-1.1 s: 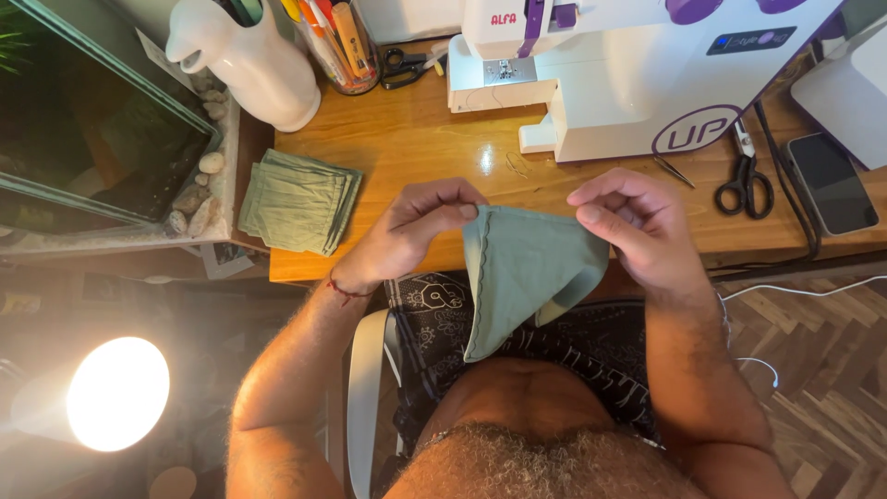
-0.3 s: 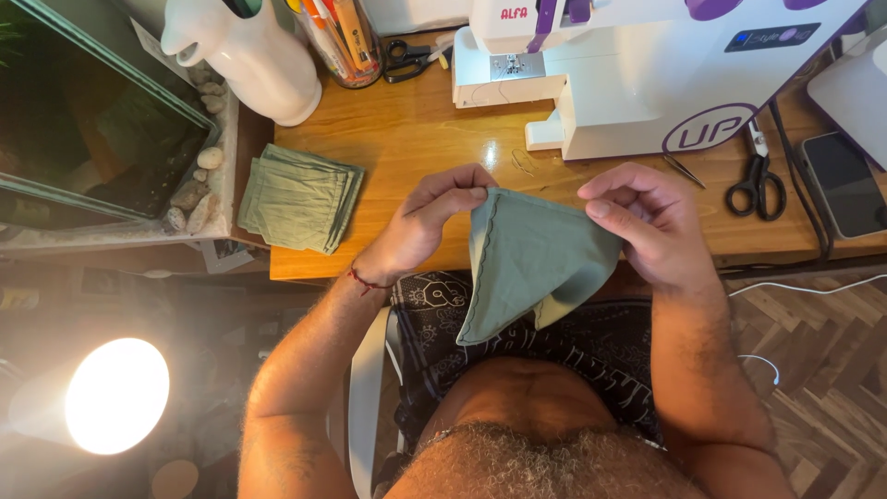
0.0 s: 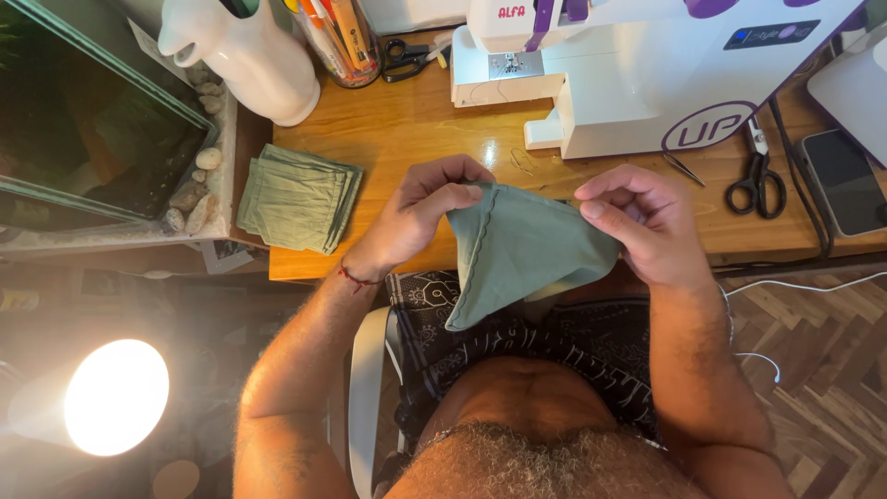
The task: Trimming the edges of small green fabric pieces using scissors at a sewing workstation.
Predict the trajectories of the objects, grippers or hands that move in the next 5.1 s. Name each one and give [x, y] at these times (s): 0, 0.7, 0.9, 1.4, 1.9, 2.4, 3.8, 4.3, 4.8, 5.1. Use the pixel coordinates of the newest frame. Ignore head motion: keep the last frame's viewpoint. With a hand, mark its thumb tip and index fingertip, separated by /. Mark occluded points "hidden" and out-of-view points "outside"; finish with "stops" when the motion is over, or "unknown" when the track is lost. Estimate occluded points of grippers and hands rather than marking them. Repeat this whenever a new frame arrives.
green fabric piece: [527, 245] [522, 260] [525, 270] [531, 271] [515, 280] [518, 283] [572, 277] [616, 218] [633, 253] [633, 229]
left hand: [476, 189]/[495, 191] [481, 195]/[498, 198] [484, 203]/[496, 210] [495, 202]/[503, 221] [507, 210]/[513, 230] [495, 224]/[517, 214] [548, 247]/[567, 206] [561, 221]/[574, 160] [585, 253]/[607, 180] [589, 227]/[596, 150]
right hand: [586, 207]/[585, 194] [576, 225]/[574, 214] [581, 231]/[578, 220] [585, 239]/[578, 218] [552, 236]/[545, 232] [560, 220]/[558, 217] [691, 212]/[635, 197] [712, 252]/[654, 195] [690, 211]/[664, 198] [702, 252]/[688, 177]

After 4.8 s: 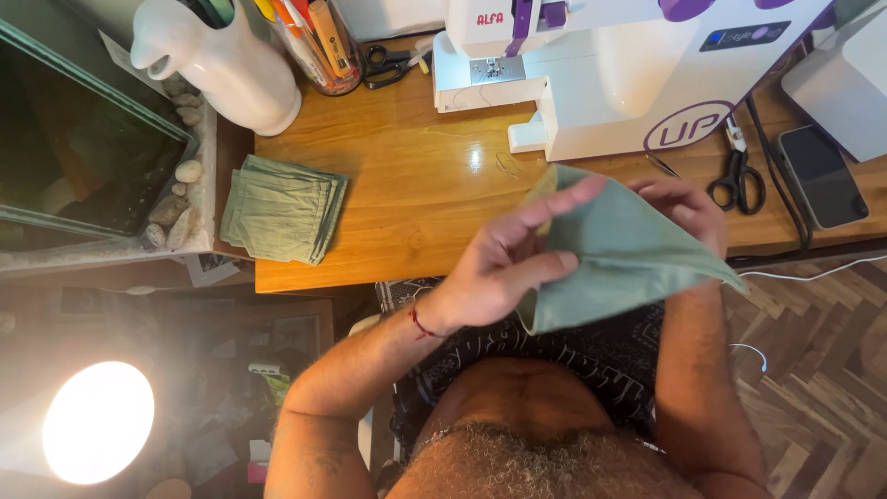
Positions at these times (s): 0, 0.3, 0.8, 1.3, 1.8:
green fabric piece: [619, 254] [619, 230] [599, 251] [606, 255] [595, 246]
left hand: [572, 256]/[591, 184] [575, 231]/[579, 154] [546, 236]/[551, 235] [543, 238]/[554, 241] [549, 222]/[564, 217]
right hand: [675, 211]/[648, 198] [687, 252]/[671, 178] [661, 210]/[654, 205] [598, 209]/[591, 194] [603, 192]/[573, 194]

